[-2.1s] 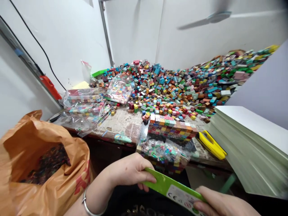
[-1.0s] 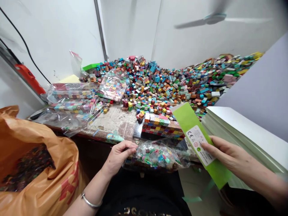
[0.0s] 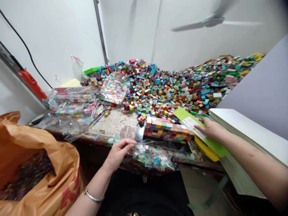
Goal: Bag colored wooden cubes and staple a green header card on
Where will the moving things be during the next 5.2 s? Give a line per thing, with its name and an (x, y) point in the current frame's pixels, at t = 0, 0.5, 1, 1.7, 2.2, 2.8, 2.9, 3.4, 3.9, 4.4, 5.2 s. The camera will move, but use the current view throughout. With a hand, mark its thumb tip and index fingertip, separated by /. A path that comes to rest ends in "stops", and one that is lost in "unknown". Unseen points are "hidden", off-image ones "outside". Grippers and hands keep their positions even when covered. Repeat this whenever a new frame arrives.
green header card: (199, 131) (195, 135) (195, 135) (195, 135) (195, 135) (195, 135) (195, 135) (195, 135) (195, 135) (195, 135) (192, 136)
clear bag of colored cubes: (152, 159) (150, 157) (150, 161) (162, 166) (161, 166) (161, 165) (161, 166) (158, 166) (155, 167) (157, 165) (168, 167)
left hand: (134, 145)/(135, 143) (133, 144)/(134, 143) (126, 143)/(128, 144) (162, 182)/(161, 156) (157, 157)/(150, 158) (157, 163)/(153, 161) (158, 162)/(153, 160) (157, 157)/(153, 157) (157, 156)/(154, 157) (155, 154)/(155, 155) (156, 154)/(157, 159)
right hand: (194, 121)/(199, 122) (186, 170)/(176, 160) (184, 168)/(184, 174) (188, 173)/(185, 174) (189, 175)/(184, 170) (169, 146)/(166, 143) (169, 148)/(166, 150) (173, 161)/(167, 162) (162, 158)/(158, 156) (162, 156)/(160, 158) (208, 151)/(207, 143)

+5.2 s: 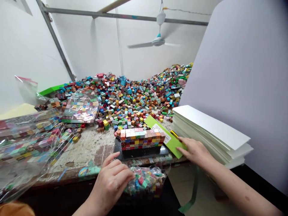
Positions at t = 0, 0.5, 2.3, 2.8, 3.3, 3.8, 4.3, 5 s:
green header card: (166, 136) (163, 136) (151, 125) stops
clear bag of colored cubes: (145, 182) (144, 182) (142, 184) (132, 192) (129, 194) (129, 195) (131, 194) (127, 188)
yellow stapler: (175, 134) (175, 134) hidden (156, 184) (147, 186) (137, 178) (134, 175) (129, 164)
left hand: (131, 172)/(133, 177) (130, 174)/(134, 179) (131, 173)/(131, 177) (132, 175)/(132, 177) (132, 174)/(131, 177) (131, 174)/(130, 177) (132, 174)/(131, 176) (125, 169)/(126, 166)
right hand: (179, 147)/(177, 139) (168, 140)/(172, 136) unknown

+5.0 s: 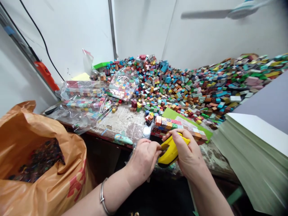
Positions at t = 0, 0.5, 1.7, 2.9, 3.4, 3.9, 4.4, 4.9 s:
clear bag of colored cubes: (159, 167) (159, 163) (158, 162) (157, 159) (158, 157) (156, 160) (160, 162) (166, 166)
yellow stapler: (172, 149) (172, 152) (169, 151) (168, 148) (168, 147) (166, 148) (171, 152) (214, 161)
left hand: (160, 151)/(161, 150) (173, 173)/(163, 149) (172, 167)/(164, 153) (169, 165)/(163, 152) (170, 163)/(162, 157) (171, 164)/(160, 159) (174, 177)/(162, 154) (164, 160)/(163, 155)
right hand: (174, 133)/(171, 133) (171, 134)/(172, 135) (167, 128)/(169, 138) (162, 130)/(165, 135) (163, 129)/(165, 135) (160, 129)/(162, 136) (167, 132)/(168, 136) (229, 137)/(221, 140)

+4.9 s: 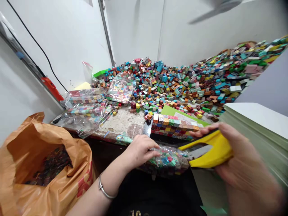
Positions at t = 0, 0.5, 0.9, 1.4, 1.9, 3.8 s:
clear bag of colored cubes: (165, 160) (164, 159) (167, 159) (166, 157) (159, 163) (123, 129)
yellow stapler: (209, 150) (235, 179) (229, 190) (208, 183) (206, 185) (221, 150)
left hand: (162, 155)/(161, 150) (161, 146)/(161, 151) (161, 145)/(159, 147) (145, 157)/(142, 137) (135, 155)/(134, 148) (117, 107)/(115, 109)
right hand: (215, 124)/(210, 128) (236, 147)/(231, 152) (212, 162)/(210, 156) (192, 160)/(192, 153) (190, 167)/(191, 169) (201, 127)/(208, 119)

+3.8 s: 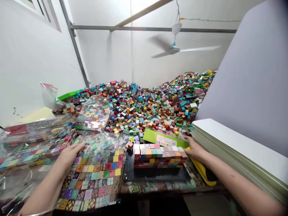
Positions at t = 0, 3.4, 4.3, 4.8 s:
clear bag of colored cubes: (95, 174) (86, 181) (90, 174) (80, 163)
left hand: (87, 142)/(85, 144) (65, 206)/(64, 202) (83, 202)/(91, 198) (89, 186)/(96, 185)
right hand: (181, 147)/(183, 136) (134, 191)/(129, 175) (104, 140)/(108, 142) (80, 131)/(85, 133)

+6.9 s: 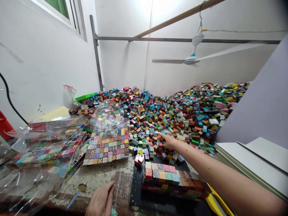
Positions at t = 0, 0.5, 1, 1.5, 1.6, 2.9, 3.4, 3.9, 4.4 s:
red patterned cubes: hidden hidden (163, 139) (174, 141) (180, 151) hidden hidden hidden hidden
left hand: (112, 192)/(114, 182) (111, 194)/(114, 184) (112, 192)/(115, 183) (137, 191)/(137, 172) (151, 194)/(150, 169) (173, 197)/(178, 174) (170, 190)/(177, 173) stops
right hand: (161, 143)/(160, 137) (168, 144)/(167, 137) (162, 142)/(164, 141) (177, 147)/(174, 141) (181, 155)/(176, 148) (175, 141)/(175, 143) (163, 145)/(165, 143) (160, 144)/(160, 139) (161, 143)/(161, 138)

